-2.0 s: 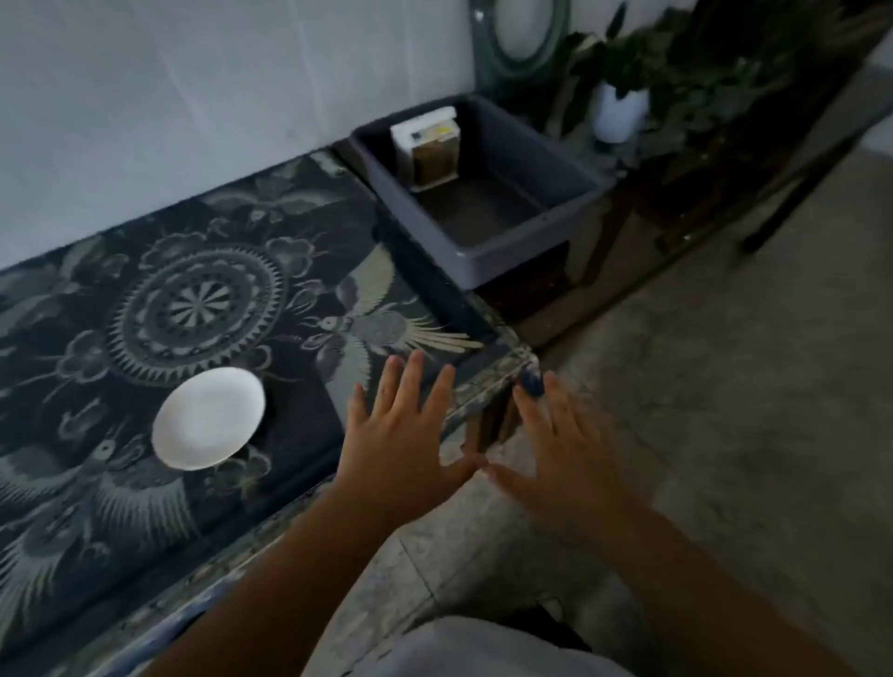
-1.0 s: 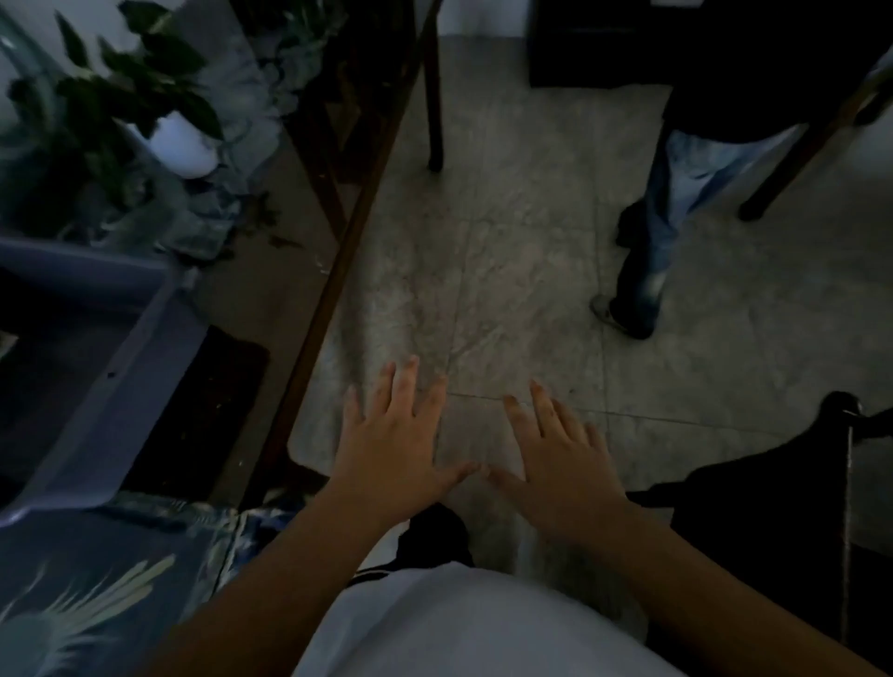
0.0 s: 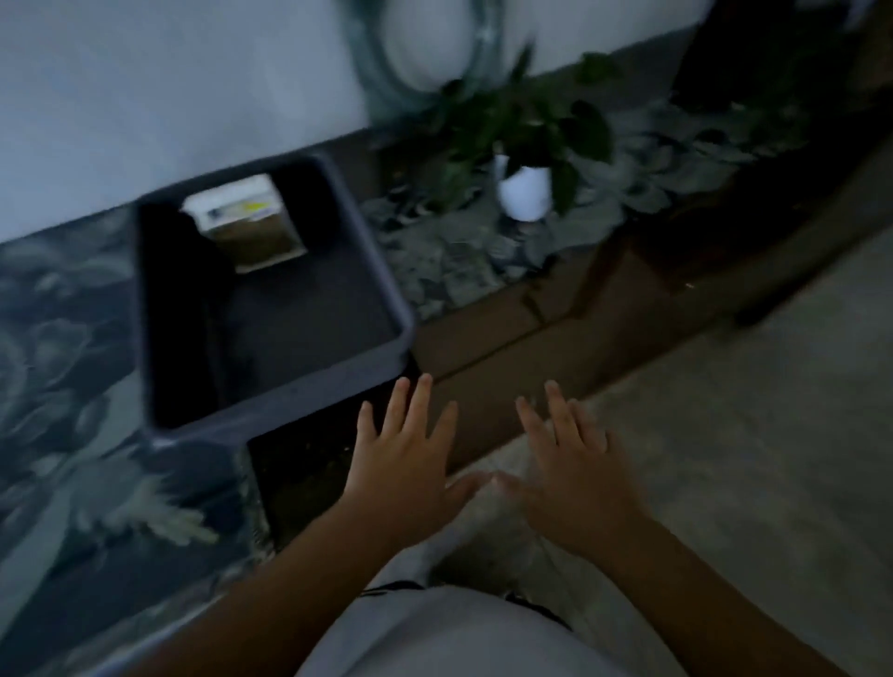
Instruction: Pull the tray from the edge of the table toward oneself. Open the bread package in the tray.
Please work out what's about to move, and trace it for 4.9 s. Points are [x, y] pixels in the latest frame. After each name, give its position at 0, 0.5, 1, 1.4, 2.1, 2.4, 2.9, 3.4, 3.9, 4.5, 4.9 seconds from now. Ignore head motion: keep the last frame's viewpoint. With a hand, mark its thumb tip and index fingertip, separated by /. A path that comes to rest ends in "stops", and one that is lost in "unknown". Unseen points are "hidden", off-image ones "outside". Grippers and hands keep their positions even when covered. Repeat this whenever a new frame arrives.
white paper bread package: [246, 223] [246, 223] [246, 223] [246, 223] [254, 212] [262, 223] [263, 226] [277, 282] [302, 359] stops
left hand: [488, 467]/[452, 398] [325, 470]/[267, 428] [247, 402]/[208, 351] [230, 341]/[192, 288] [230, 220]/[213, 182] [227, 215]/[228, 188] [216, 210]/[220, 195] [228, 279]/[229, 249] [249, 367]/[255, 334] [235, 386]/[234, 356] [241, 383]/[240, 336]
right hand: [493, 468]/[522, 394] [332, 469]/[335, 385] [261, 396]/[281, 326] [243, 326]/[266, 273] [259, 208]/[256, 183] [259, 197]/[252, 182] [268, 196]/[256, 181] [286, 266]/[272, 241] [310, 344]/[300, 323] [296, 333]/[298, 326] [293, 321]/[294, 327]

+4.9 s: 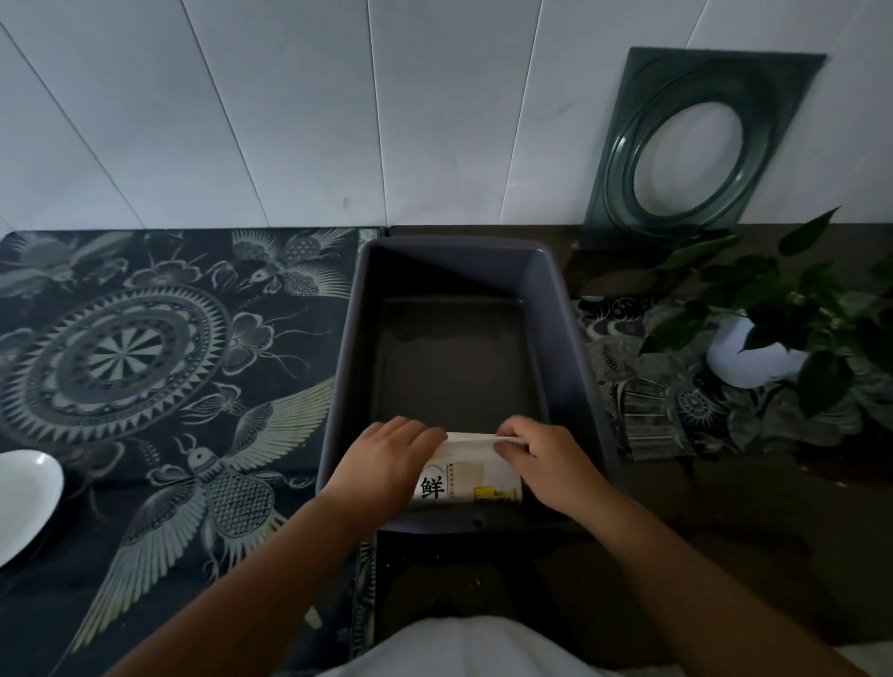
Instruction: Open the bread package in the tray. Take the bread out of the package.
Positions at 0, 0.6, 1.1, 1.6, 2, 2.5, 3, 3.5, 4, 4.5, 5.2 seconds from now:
white paper bread package: [467, 469] [466, 471] [470, 470] [464, 463] [462, 464] [462, 462] [469, 420] [457, 428] [458, 427] [460, 426] [458, 447]
left hand: [419, 485]/[439, 436] [430, 487]/[447, 469] [435, 459]/[443, 436] [426, 471]/[429, 471] [409, 461]/[440, 433] [441, 508]/[456, 493] [436, 525]/[464, 507] [422, 469]/[436, 435] [404, 478]/[400, 438] [399, 475]/[413, 426] [402, 507]/[424, 472]
right hand: [495, 441]/[493, 446] [500, 478]/[499, 470] [502, 456]/[491, 434] [495, 477]/[495, 483] [488, 443]/[488, 465] [465, 482]/[473, 495] [490, 335]/[496, 338] [482, 459]/[487, 424] [531, 471]/[503, 427] [551, 469]/[519, 437] [462, 435]/[466, 446]

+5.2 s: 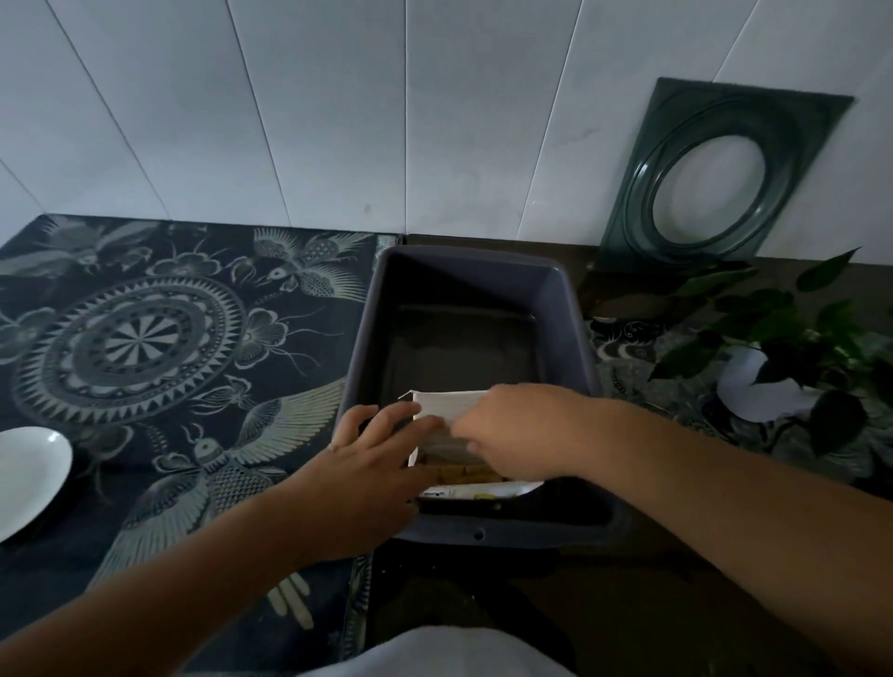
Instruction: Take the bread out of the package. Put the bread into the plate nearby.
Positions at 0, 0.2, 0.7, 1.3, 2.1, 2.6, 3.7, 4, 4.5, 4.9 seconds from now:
stack of brown bread slices: [460, 475] [460, 475] hidden hidden [492, 398] [497, 362] outside outside hidden hidden
left hand: [406, 513]/[431, 480] [388, 514]/[432, 491] [398, 500]/[433, 482] [456, 437]/[455, 400] [476, 428]/[434, 341] [480, 343]/[476, 312] outside/[349, 627] outside unknown
right hand: [471, 446]/[475, 457] [463, 472]/[466, 464] [439, 470]/[438, 457] [413, 453]/[417, 438] [483, 394]/[488, 371] [491, 313]/[499, 197] [418, 618]/[396, 579] outside outside unknown

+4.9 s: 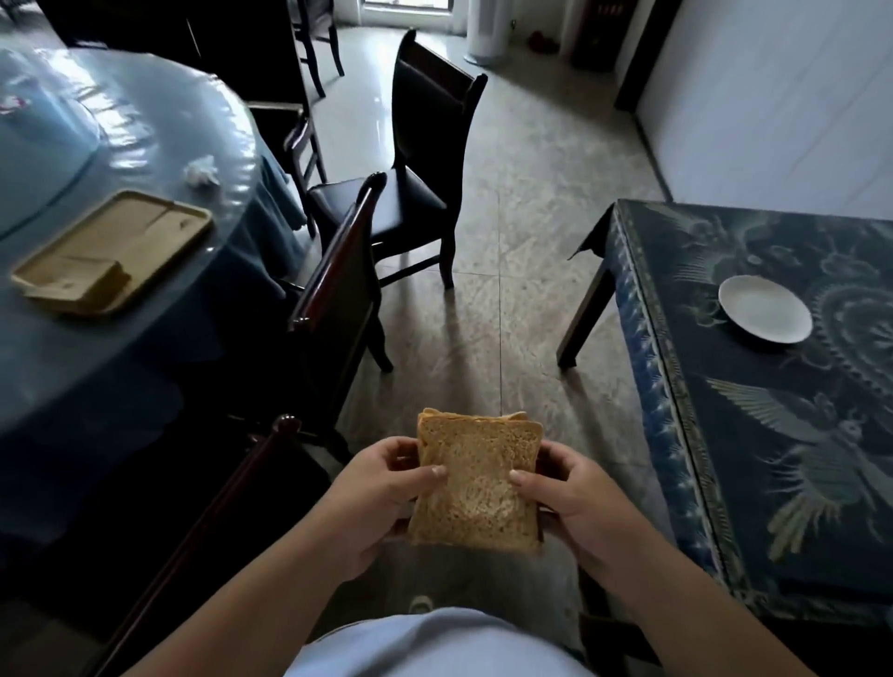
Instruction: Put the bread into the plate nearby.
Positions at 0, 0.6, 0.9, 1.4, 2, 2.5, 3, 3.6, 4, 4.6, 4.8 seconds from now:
stack of brown bread slices: [477, 480] [485, 328] [510, 247] [524, 183] [617, 182] [715, 233] [749, 261] [785, 291] [790, 300] stops
left hand: [449, 469]/[439, 451] [468, 321]/[456, 312] [495, 238]/[484, 234] [509, 175]/[503, 173] [618, 161]/[613, 175] [718, 218]/[721, 222] [754, 247]/[757, 253] [787, 274]/[786, 276] [782, 288]/[789, 289] [784, 289]/[791, 288] [776, 286]/[785, 286]
right hand: [509, 479]/[506, 450] [506, 324]/[505, 314] [527, 242]/[525, 238] [541, 183]/[540, 180] [624, 179]/[636, 188] [727, 234]/[742, 241] [764, 268]/[771, 273] [795, 300]/[809, 310] [802, 307]/[819, 315] [794, 300]/[807, 319] [788, 300]/[804, 317]

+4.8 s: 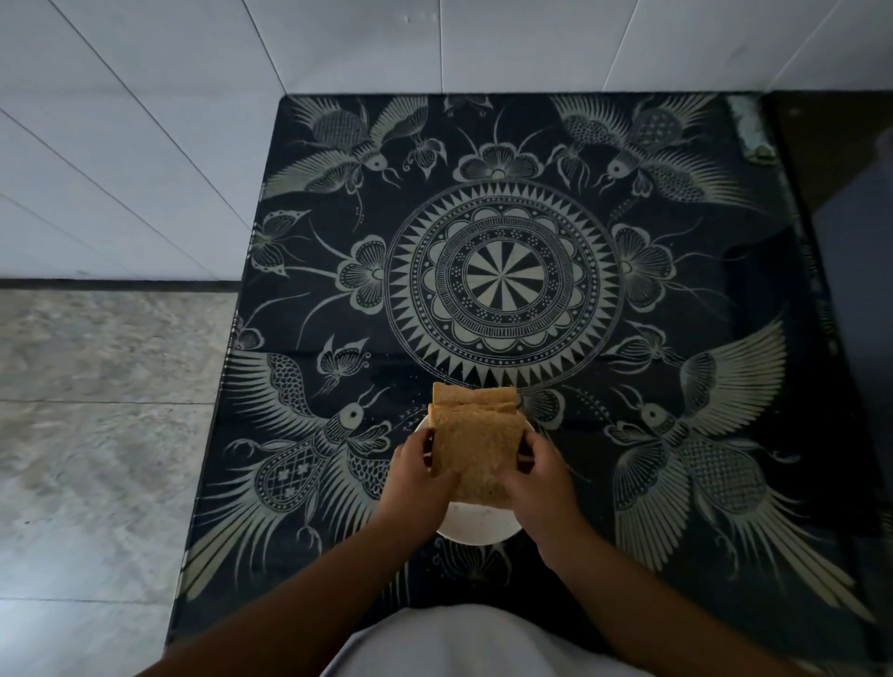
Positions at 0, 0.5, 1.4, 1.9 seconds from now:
stack of brown bread slices: [476, 447] [475, 449] [477, 466] [476, 469]
left hand: [457, 464]/[437, 423] [459, 480]/[437, 433] [465, 519]/[464, 479] [471, 537]/[458, 482]
right hand: [490, 459]/[504, 426] [489, 479]/[515, 427] [485, 512]/[513, 459] [479, 522]/[512, 463]

